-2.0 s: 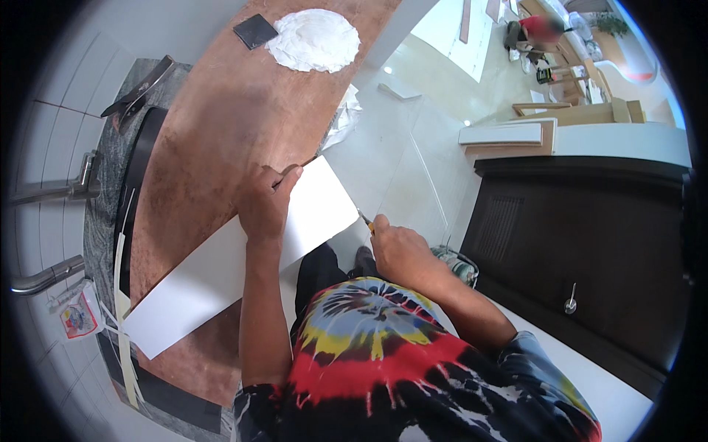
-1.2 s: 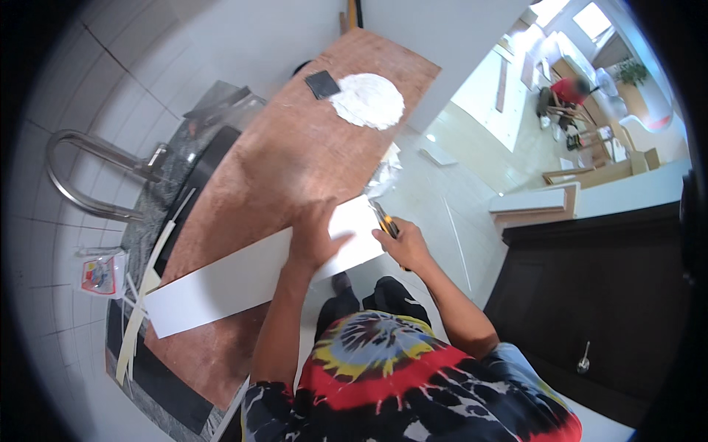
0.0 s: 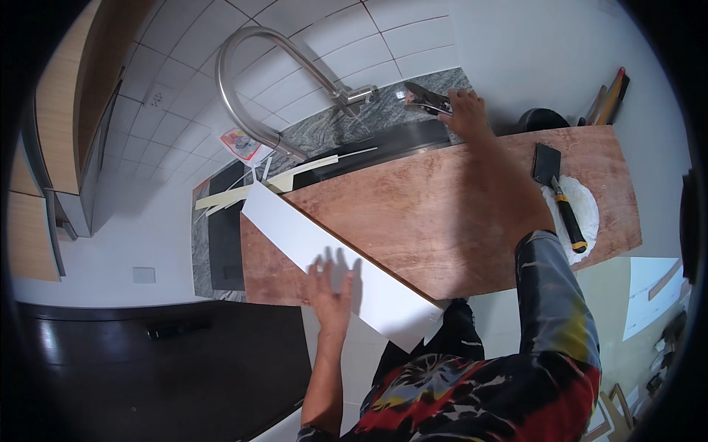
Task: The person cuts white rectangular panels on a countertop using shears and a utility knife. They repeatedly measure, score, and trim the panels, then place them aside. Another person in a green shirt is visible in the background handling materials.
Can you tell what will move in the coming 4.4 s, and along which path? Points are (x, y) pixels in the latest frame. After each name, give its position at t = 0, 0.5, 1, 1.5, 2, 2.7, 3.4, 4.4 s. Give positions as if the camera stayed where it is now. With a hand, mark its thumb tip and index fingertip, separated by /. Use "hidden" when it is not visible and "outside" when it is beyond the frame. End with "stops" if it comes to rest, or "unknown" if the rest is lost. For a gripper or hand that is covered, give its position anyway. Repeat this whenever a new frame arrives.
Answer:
white laminated wooden panel: (334, 263) (335, 260) (320, 272) (320, 280) (323, 278) (318, 285) stops
metal hand plane: (429, 102) (481, 97) (412, 381) (398, 359) (419, 389) (377, 368) (380, 379) (382, 360)
left hand: (352, 277)/(332, 262) (398, 277)/(390, 262) (366, 291)/(362, 274) (368, 290)/(357, 269) (368, 284)/(359, 263) (375, 300)/(362, 270) (378, 294)/(364, 260) (378, 300)/(358, 271)
right hand: (440, 119)/(448, 96) (482, 104)/(496, 108) (424, 370)/(423, 357) (405, 336)/(413, 324) (423, 361)/(443, 360) (400, 340)/(416, 334) (404, 364)/(409, 349) (399, 335)/(414, 333)

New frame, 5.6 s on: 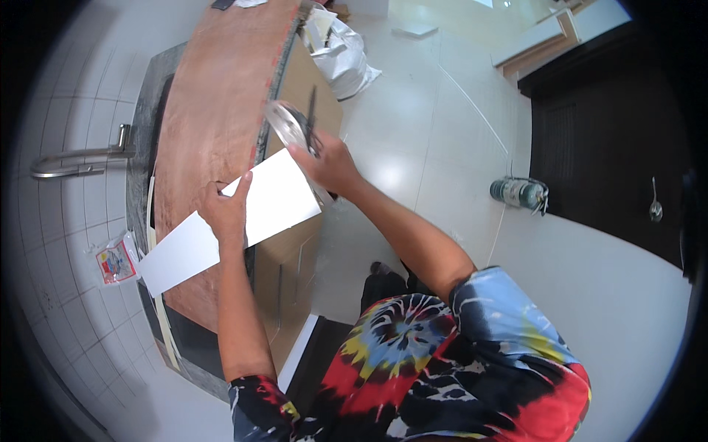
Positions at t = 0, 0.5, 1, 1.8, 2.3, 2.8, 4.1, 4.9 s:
white laminated wooden panel: (219, 229) (215, 229) (214, 231) (205, 235) stops
metal hand plane: (299, 141) (339, 214) (323, 193) (359, 144) (299, 43) outside (347, 4) (325, 30)
left hand: (249, 175)/(226, 189) (239, 181)/(221, 195) (236, 183)/(218, 196) (265, 171)/(299, 121) (238, 65)/(278, 54) (235, 28)/(261, 18) (305, 47)/(322, 48) (255, 98)/(272, 74)
right hand: (293, 152)/(302, 140) (326, 229)/(334, 202) (312, 218)/(321, 196) (369, 200)/(389, 143) (350, 89)/(349, 75) outside outside (356, 48)/(346, 69)

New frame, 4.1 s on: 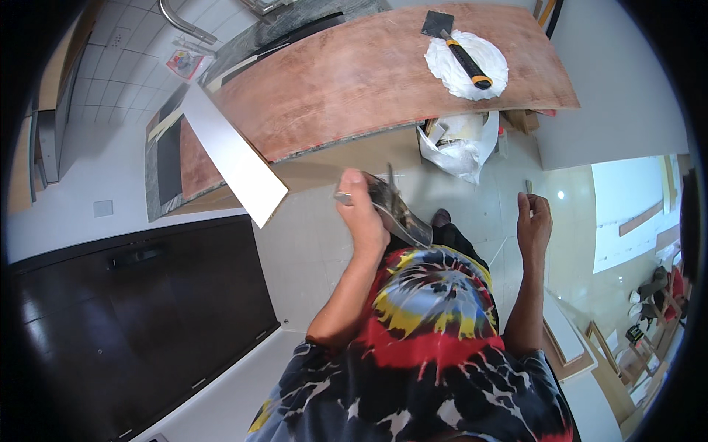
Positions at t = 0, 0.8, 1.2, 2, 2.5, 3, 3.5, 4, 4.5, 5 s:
white laminated wooden panel: (225, 149) (225, 149) (225, 149) (225, 149) (241, 146) (237, 146) (233, 127) (254, 101) (289, 149) (298, 153)
metal hand plane: (386, 209) (350, 205) (363, 195) (325, 169) (339, 17) outside outside stops
left hand: (357, 174)/(372, 183) (292, 164)/(323, 159) (302, 168)/(330, 169) (325, 155)/(317, 141) (267, 211)/(262, 212) (272, 211)/(269, 215) (280, 175)/(267, 179) (268, 167)/(259, 159) (247, 167)/(255, 165) (233, 203)/(231, 214)
right hand: (516, 197)/(520, 192) (384, 212)/(371, 205) (400, 206)/(400, 195) (337, 205)/(349, 155) (351, 31)/(361, 10) (359, 4)/outside (228, 163)/(222, 128) (264, 115)/(257, 96) (303, 124)/(294, 114) (420, 51)/(425, 40)

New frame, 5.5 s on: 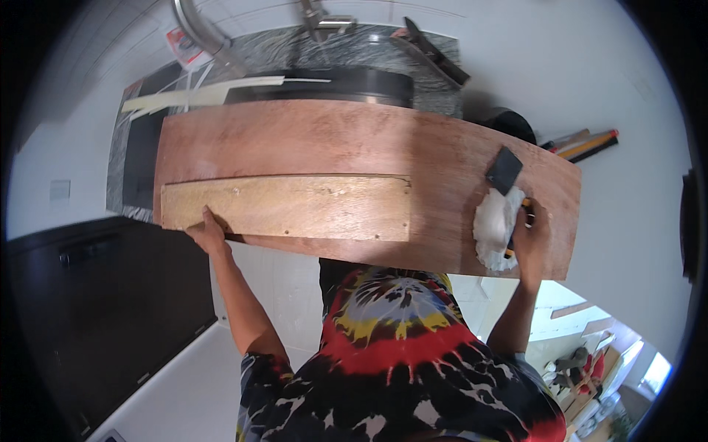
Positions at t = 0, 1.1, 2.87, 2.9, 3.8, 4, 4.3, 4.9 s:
white laminated wooden panel: (282, 207) (270, 208) (275, 221) (275, 220) (241, 216) (239, 223) stops
yellow and black utility knife: (521, 224) (247, 148) (423, 188) (427, 190) (240, 159) (208, 171) (199, 178) (283, 186)
left hand: (206, 207)/(190, 218) (207, 196)/(190, 192) (253, 189)/(228, 191) (254, 188)/(228, 191) (256, 198)/(232, 203) (255, 202)/(233, 207) (258, 204)/(233, 210) (252, 201)/(228, 207)
right hand: (521, 212)/(527, 201) (267, 161)/(262, 151) (432, 194)/(428, 189) (439, 198)/(436, 194) (250, 165)/(239, 154) (221, 174)/(219, 172) (215, 184)/(214, 181) (300, 190)/(301, 189)

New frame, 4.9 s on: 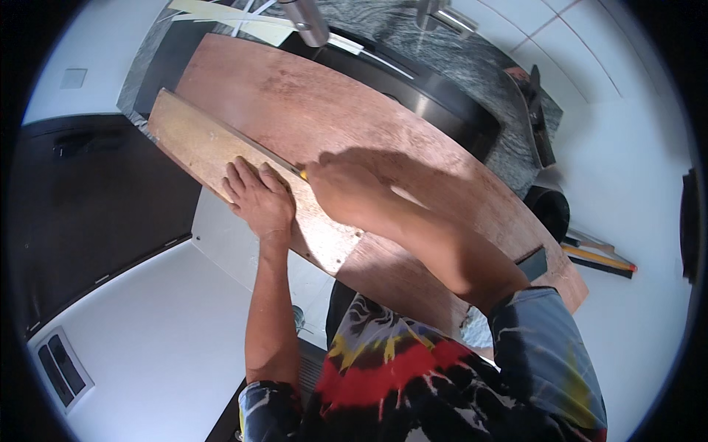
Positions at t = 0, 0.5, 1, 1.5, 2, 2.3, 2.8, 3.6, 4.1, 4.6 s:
yellow and black utility knife: (305, 175) (410, 240) (222, 112) (277, 151) (346, 202) (397, 239) (242, 123) (319, 180) (372, 220) (381, 178)
right hand: (322, 184)/(323, 180) (414, 236)/(413, 223) (241, 120)/(237, 112) (240, 134)/(243, 127) (367, 210)/(367, 206) (414, 251)/(413, 242) (259, 124)/(259, 113) (250, 144)/(251, 137) (389, 226)/(386, 220) (377, 192)/(383, 185)

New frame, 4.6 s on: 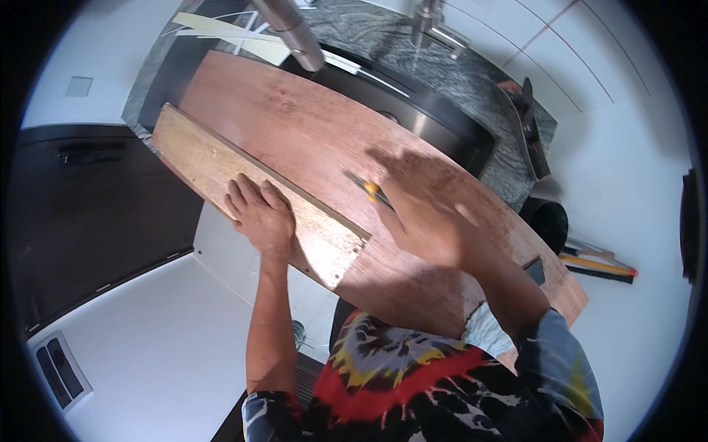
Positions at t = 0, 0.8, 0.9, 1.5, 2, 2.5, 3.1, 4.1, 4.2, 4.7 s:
white laminated wooden panel: (250, 193) (247, 187) (249, 189) (248, 191) (254, 191) (252, 191) (250, 190) (247, 196) (267, 204) (302, 225)
yellow and black utility knife: (378, 194) (355, 205) (353, 206) (338, 213) (401, 257) (330, 205) (365, 236) (447, 220) (459, 220) (426, 232)
right hand: (375, 208)/(381, 201) (239, 145)/(238, 139) (246, 148)/(245, 142) (358, 222)/(357, 216) (419, 266)/(416, 257) (353, 214)/(348, 204) (386, 246)/(381, 239) (441, 239)/(446, 211) (451, 236)/(458, 200) (424, 244)/(425, 221)

